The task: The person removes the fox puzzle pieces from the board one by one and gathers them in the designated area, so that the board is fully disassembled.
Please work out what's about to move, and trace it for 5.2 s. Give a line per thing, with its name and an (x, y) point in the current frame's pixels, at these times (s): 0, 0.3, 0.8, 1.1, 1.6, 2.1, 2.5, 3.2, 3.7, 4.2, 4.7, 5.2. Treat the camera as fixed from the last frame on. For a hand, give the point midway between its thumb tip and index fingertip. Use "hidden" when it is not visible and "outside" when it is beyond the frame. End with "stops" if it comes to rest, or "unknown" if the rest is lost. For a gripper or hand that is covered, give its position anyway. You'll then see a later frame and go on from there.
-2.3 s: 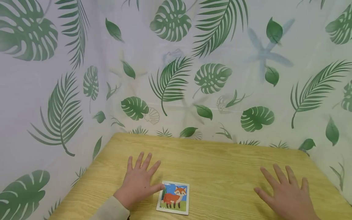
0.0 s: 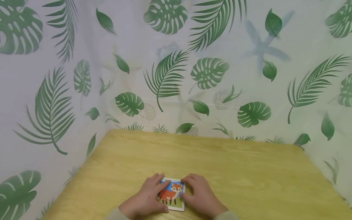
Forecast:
fox face corner puzzle piece: (178, 186) (178, 186) (178, 186) (180, 187) (179, 187) (180, 186) (180, 186) (180, 186) (180, 186) (183, 182) (193, 179) (214, 180)
right hand: (185, 182) (185, 181) (186, 182) (186, 182) (185, 182) (185, 179) (184, 178) (184, 178) (185, 176) (190, 171) (199, 169) (216, 170)

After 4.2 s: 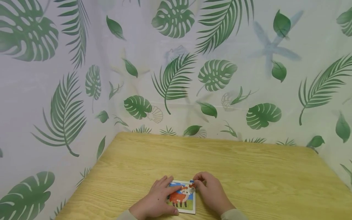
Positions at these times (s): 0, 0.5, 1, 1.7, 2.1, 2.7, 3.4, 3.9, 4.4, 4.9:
fox face corner puzzle piece: (192, 185) (202, 181) (223, 183) (244, 185) (246, 188) (246, 190) stops
right hand: (198, 174) (207, 171) (225, 173) (244, 175) (246, 177) (243, 179) (243, 179) (244, 179) (244, 175) (234, 173)

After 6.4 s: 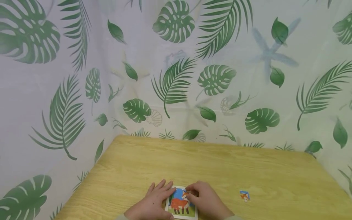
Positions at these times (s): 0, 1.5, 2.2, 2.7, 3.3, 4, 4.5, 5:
blue puzzle piece with fox ear: (181, 193) (181, 193) (181, 192) (181, 192) (181, 191) (186, 186) (196, 188) (212, 186)
right hand: (189, 186) (189, 186) (189, 184) (189, 185) (189, 184) (192, 179) (202, 179) (217, 179)

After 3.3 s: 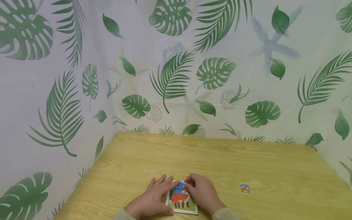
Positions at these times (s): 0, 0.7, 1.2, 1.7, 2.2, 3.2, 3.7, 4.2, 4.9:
blue puzzle piece with fox ear: (181, 186) (185, 181) (195, 183) (212, 181) (222, 182) (224, 183) stops
right hand: (189, 179) (192, 174) (202, 174) (217, 173) (225, 173) (228, 175) (228, 171) (221, 169) (187, 179)

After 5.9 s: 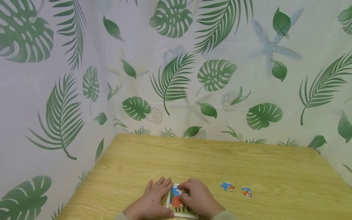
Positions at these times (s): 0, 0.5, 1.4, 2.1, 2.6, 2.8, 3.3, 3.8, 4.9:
sky and tree corner puzzle piece: (175, 190) (174, 190) (176, 187) (183, 184) (197, 181) (201, 182) (209, 182) stops
right hand: (183, 186) (182, 184) (184, 181) (188, 175) (202, 172) (205, 173) (212, 172) stops

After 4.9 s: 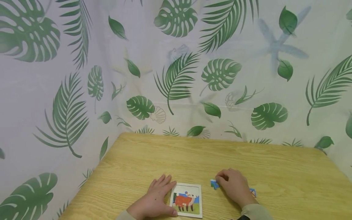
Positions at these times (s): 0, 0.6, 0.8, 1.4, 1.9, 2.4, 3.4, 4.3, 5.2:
right hand: (218, 172) (214, 169) (211, 171) (200, 180) (196, 185) (193, 189) (195, 192) (196, 186) (195, 189)

